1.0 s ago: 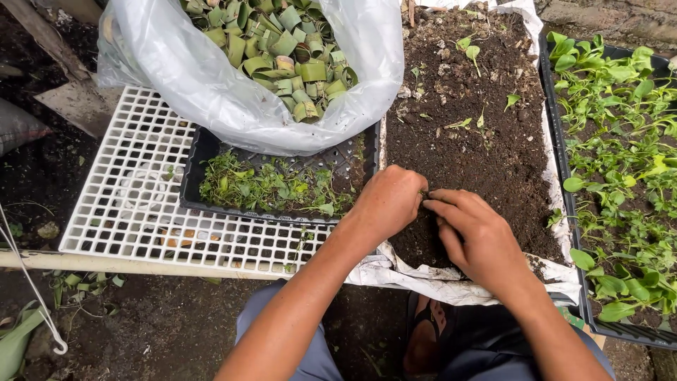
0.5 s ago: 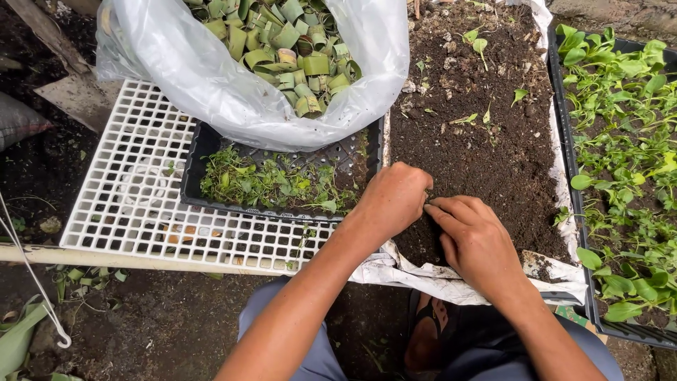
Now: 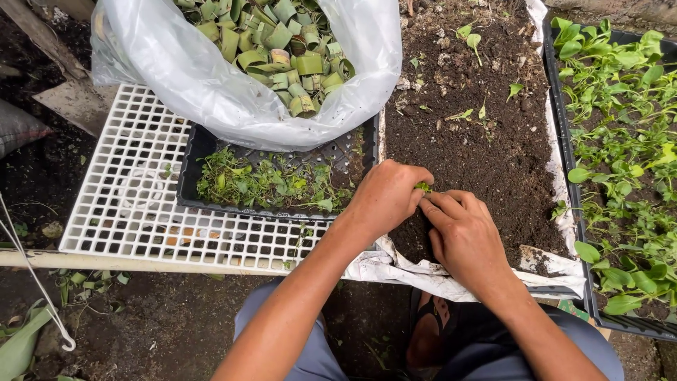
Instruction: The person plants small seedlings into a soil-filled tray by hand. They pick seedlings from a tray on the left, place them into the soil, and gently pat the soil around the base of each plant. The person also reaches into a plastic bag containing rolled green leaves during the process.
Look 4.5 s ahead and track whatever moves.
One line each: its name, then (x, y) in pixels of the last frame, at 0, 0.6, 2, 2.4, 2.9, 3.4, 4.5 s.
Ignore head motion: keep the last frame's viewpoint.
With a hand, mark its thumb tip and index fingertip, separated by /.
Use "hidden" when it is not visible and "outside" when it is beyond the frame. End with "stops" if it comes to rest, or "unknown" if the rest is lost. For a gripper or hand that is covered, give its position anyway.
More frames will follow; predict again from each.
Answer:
small green seedling: (423, 187) (422, 190) (427, 195) (420, 196) (413, 195) stops
left hand: (418, 190)/(427, 184) (417, 199)/(428, 191) (411, 198)/(419, 201) stops
right hand: (437, 228)/(422, 207) (466, 215)/(447, 195) (454, 211)/(446, 204) (437, 201)/(429, 193) (453, 189)/(442, 165) (449, 234)/(422, 190) (447, 230)/(422, 202)

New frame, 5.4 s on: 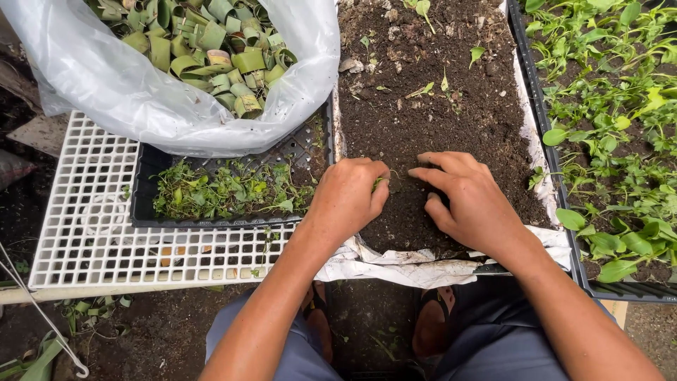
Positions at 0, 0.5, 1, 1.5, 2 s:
left hand: (381, 180)/(385, 180) (378, 176)/(381, 185) (376, 175)/(379, 186) (375, 172)/(376, 188) (376, 177)/(376, 191)
right hand: (434, 198)/(413, 174) (419, 205)/(414, 196) (402, 182)/(389, 171) (421, 210)/(387, 183) (422, 207)/(391, 182)

